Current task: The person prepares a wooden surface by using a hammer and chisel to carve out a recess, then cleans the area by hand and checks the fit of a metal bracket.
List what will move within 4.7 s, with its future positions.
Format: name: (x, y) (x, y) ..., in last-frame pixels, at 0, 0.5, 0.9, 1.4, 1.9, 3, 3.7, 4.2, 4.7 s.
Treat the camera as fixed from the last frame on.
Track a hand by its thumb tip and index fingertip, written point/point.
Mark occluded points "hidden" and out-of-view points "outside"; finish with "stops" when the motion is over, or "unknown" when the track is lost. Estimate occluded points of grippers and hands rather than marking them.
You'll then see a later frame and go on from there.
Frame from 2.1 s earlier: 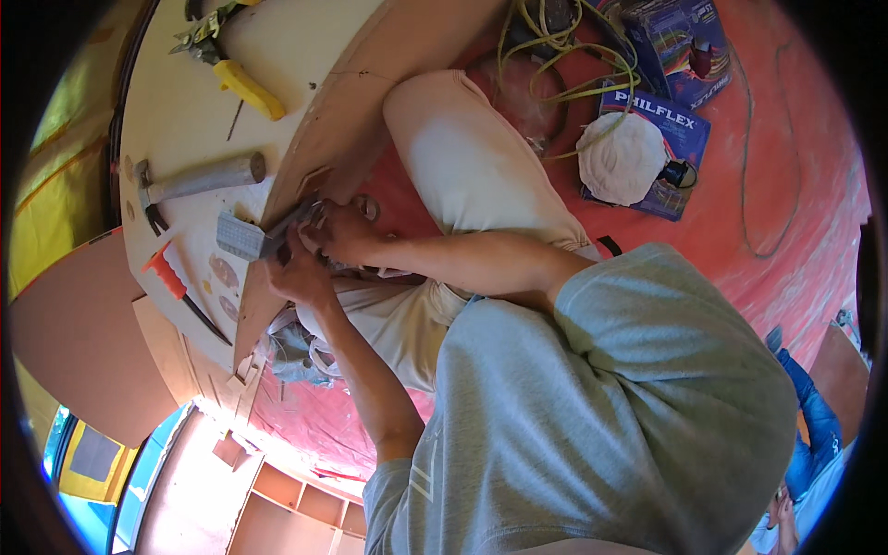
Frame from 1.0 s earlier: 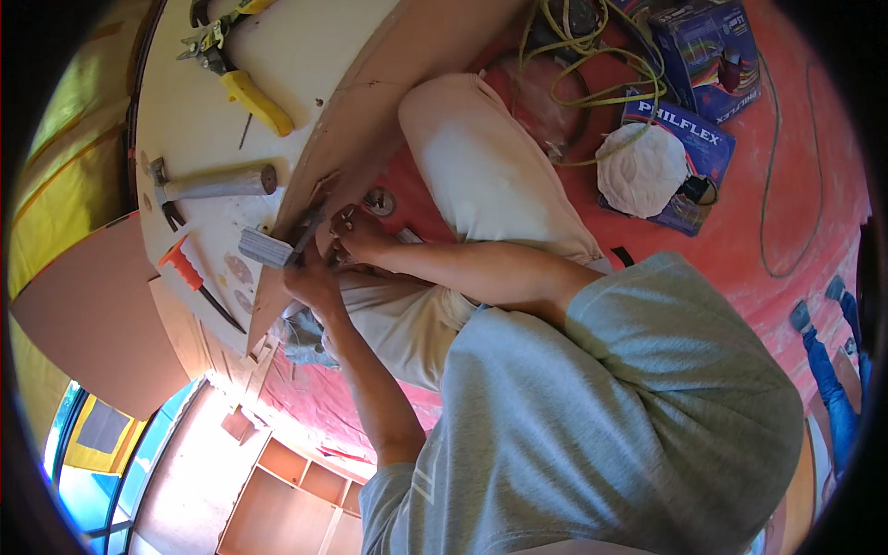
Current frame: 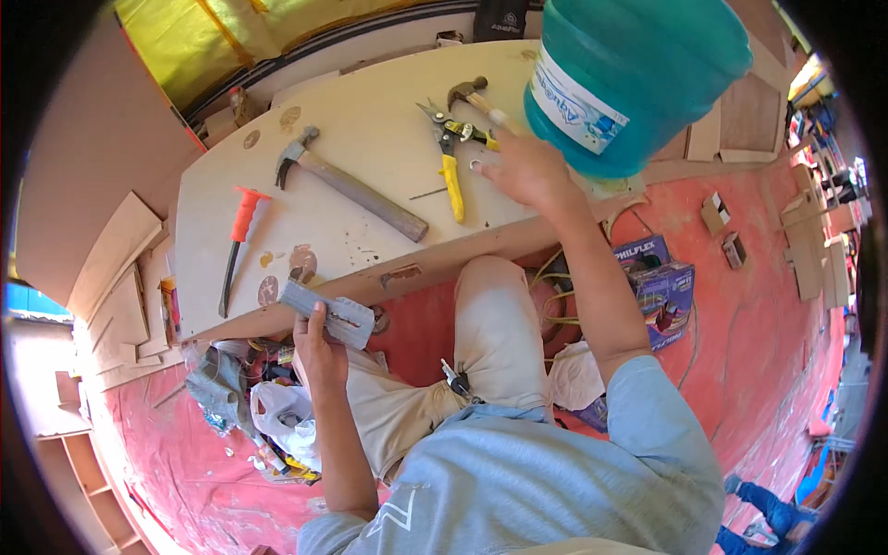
bent gray metal bracket: (327, 314) (312, 313) (344, 277) (365, 255) (349, 258) (359, 256) (350, 258) (355, 252) (355, 273)
yellow-handled tin snips: (454, 139) (454, 136) (472, 63) (525, 325) (517, 376) (505, 382) (490, 372) (478, 336) (480, 337)
left hand: (316, 304)/(317, 298) (302, 309)/(299, 297) (368, 294)/(367, 291) (376, 287)/(368, 279) (371, 286)/(366, 278) (371, 285)/(364, 284) (371, 283)/(358, 280) (373, 278)/(362, 277) (372, 294)/(371, 288)
right hand: (477, 163)/(496, 141) (450, 162)/(464, 110) (522, 58)/(470, 52) (581, 369)/(514, 303) (551, 436)/(509, 359) (541, 439)/(502, 401) (520, 432)/(493, 384) (491, 390)/(472, 352) (494, 398)/(474, 355)

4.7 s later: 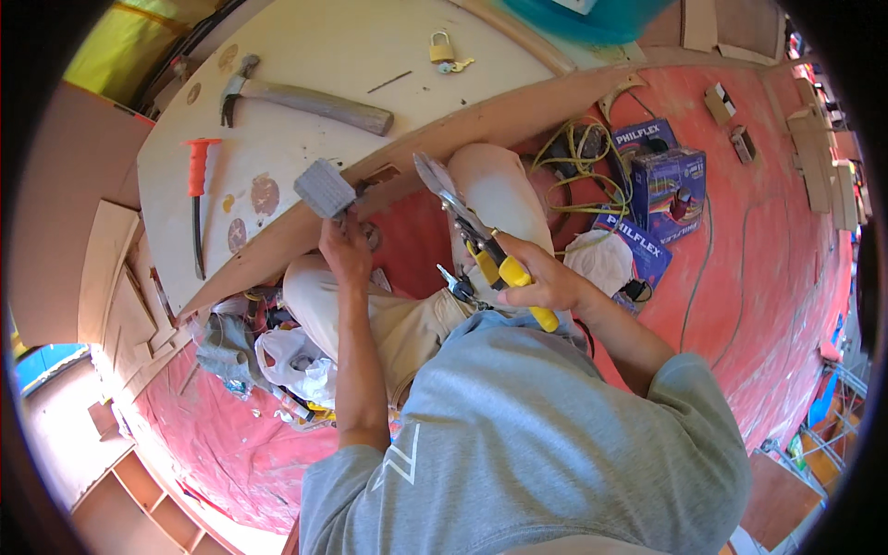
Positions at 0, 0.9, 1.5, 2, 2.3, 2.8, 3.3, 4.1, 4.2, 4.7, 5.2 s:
bent gray metal bracket: (327, 193) (327, 180) (350, 179) (347, 184) (348, 181) (348, 183) (363, 180) (358, 190) (367, 189) (367, 194) (354, 199)
left hand: (351, 211)/(349, 204) (295, 169)/(304, 163) (322, 165)/(330, 164) (323, 172)/(332, 171) (326, 171)/(335, 172) (329, 176)/(337, 185) (343, 173)/(352, 178) (341, 182)/(349, 182) (349, 182)/(354, 183) (347, 187)/(354, 186) (339, 190)/(347, 191)
right hand: (503, 305)/(473, 257) (510, 302)/(488, 255) (511, 287)/(493, 255) (507, 284)/(482, 253) (504, 285)/(492, 262) (500, 280)/(488, 258) (511, 285)/(492, 258) (502, 279)/(492, 258) (510, 282)/(493, 256) (502, 280)/(493, 262) (494, 274)/(488, 259)

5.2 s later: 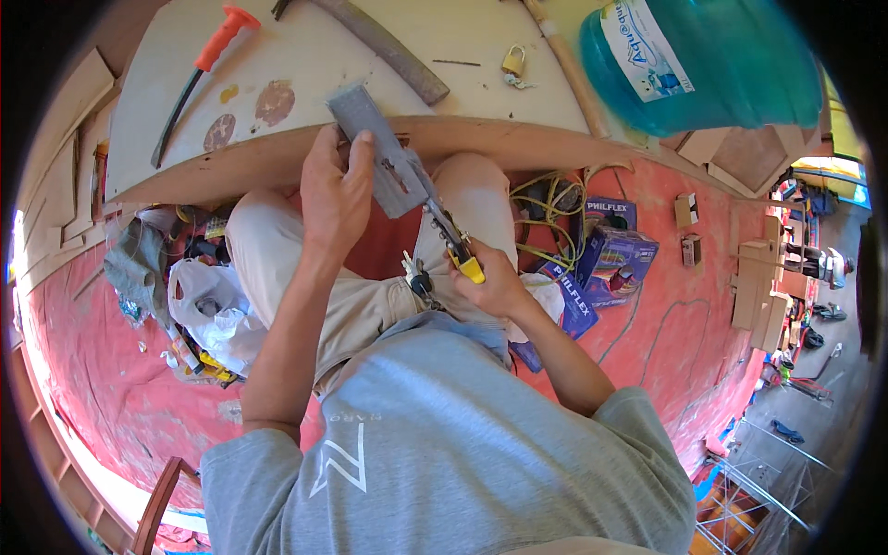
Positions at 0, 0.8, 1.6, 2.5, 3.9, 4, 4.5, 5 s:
bent gray metal bracket: (377, 150) (415, 153) (392, 162) (347, 158) (316, 159) (324, 159) (337, 161) (337, 187)
yellow-handled tin snips: (450, 236) (469, 250) (460, 253) (463, 251) outside stops
left hand: (370, 133)/(372, 139) (403, 131)/(401, 136) (380, 143)/(386, 145) (320, 136)/(339, 140) (289, 132)/(317, 140) (293, 130)/(322, 136) (315, 121)/(343, 140) (327, 157)/(331, 174)
right hand: (458, 280)/(456, 264) (471, 289)/(470, 269) (462, 281)/(461, 270) (466, 304)/(463, 261) (372, 162)/(360, 150) (378, 163)/(368, 148) (393, 179)/(380, 161) (387, 228)/(381, 212)

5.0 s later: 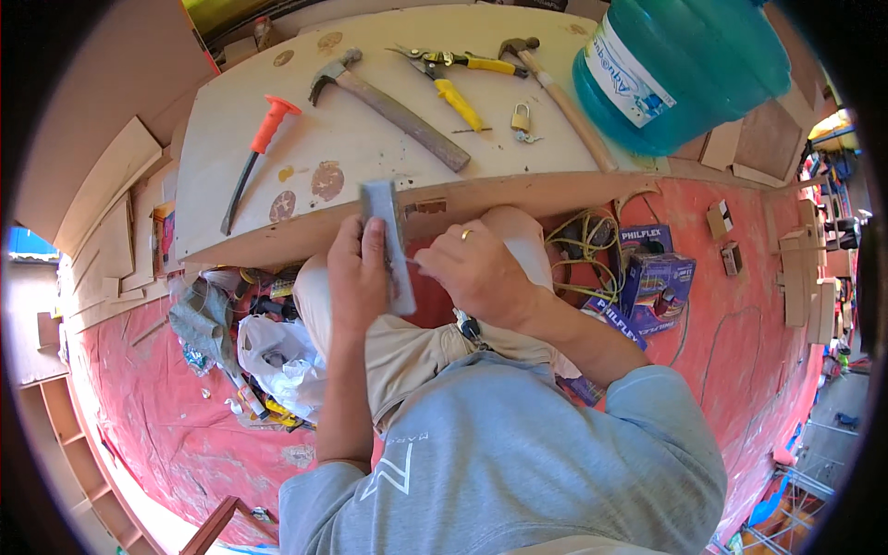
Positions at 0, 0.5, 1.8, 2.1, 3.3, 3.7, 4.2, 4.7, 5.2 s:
bent gray metal bracket: (388, 247) (351, 273) (383, 196) (378, 195) (377, 189) (372, 203) (366, 188) (368, 194) (361, 195)
left hand: (378, 224)/(382, 237) (345, 256)/(346, 250) (384, 217)/(378, 219) (386, 216)/(382, 216) (392, 211)/(381, 217) (389, 220)/(379, 216) (385, 212)/(370, 214) (383, 213)/(354, 171) (393, 212)/(374, 163)
right hand: (432, 277)/(426, 265) (456, 319)/(449, 300) (407, 228)/(409, 222) (407, 229)/(407, 223) (397, 225)/(391, 221) (393, 230)/(386, 221) (384, 230)/(377, 220) (394, 239)/(381, 223) (384, 226)/(374, 223)

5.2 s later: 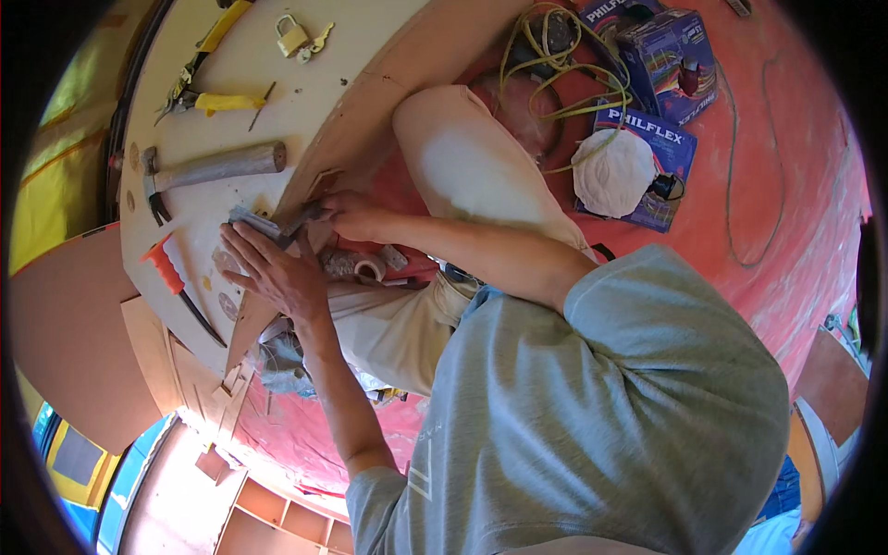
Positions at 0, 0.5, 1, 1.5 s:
right hand: (322, 217)/(314, 220) (337, 233)/(316, 227) (338, 269)/(323, 220) (339, 285)/(320, 230)

